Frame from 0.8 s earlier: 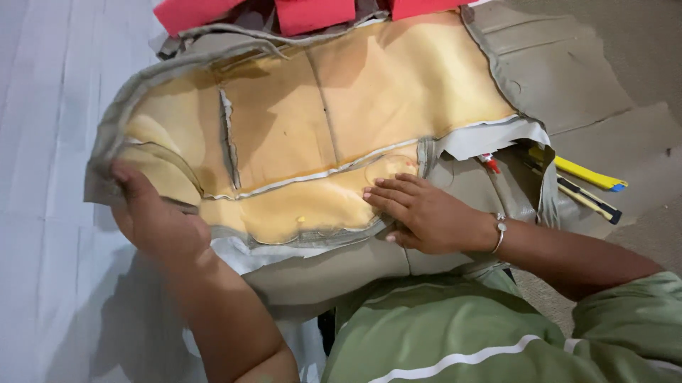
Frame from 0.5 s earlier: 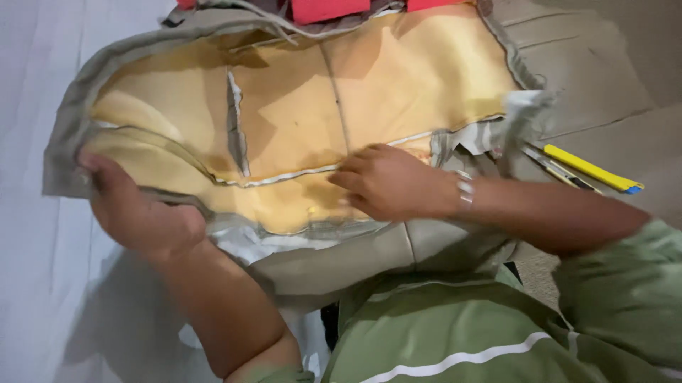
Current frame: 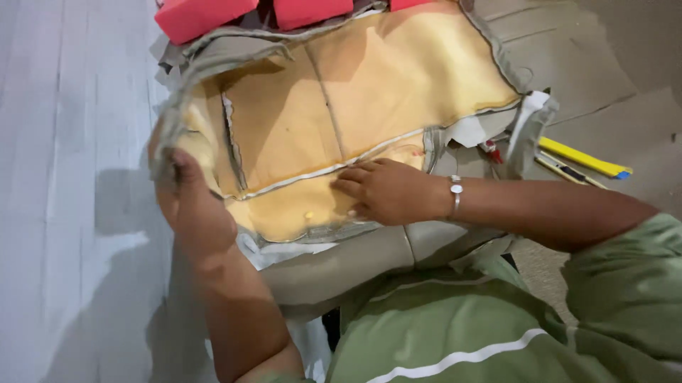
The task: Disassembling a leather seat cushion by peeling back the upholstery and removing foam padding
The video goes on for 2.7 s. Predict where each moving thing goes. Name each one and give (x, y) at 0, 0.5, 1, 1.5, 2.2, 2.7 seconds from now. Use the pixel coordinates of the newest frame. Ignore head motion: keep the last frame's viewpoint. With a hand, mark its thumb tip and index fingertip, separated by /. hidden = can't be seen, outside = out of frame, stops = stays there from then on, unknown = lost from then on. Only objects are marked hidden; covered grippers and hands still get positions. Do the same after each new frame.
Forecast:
gray leather seat cover with yellow foam lining: (330, 133) (347, 131) (356, 126) (353, 123) (354, 127) (367, 131)
pale yellow and black utility knife: (570, 173) (570, 173) (570, 173) outside outside (599, 150)
left hand: (163, 129)/(154, 120) (325, 196)/(314, 151) (396, 219)/(394, 177) (431, 187)/(420, 143) (436, 173)/(430, 171) (461, 157)/(462, 160)
right hand: (352, 209)/(337, 184) (393, 215)/(376, 203) (586, 159)/(583, 141) (567, 160)/(567, 145) (649, 181)/(673, 172) (506, 168)/(514, 162)

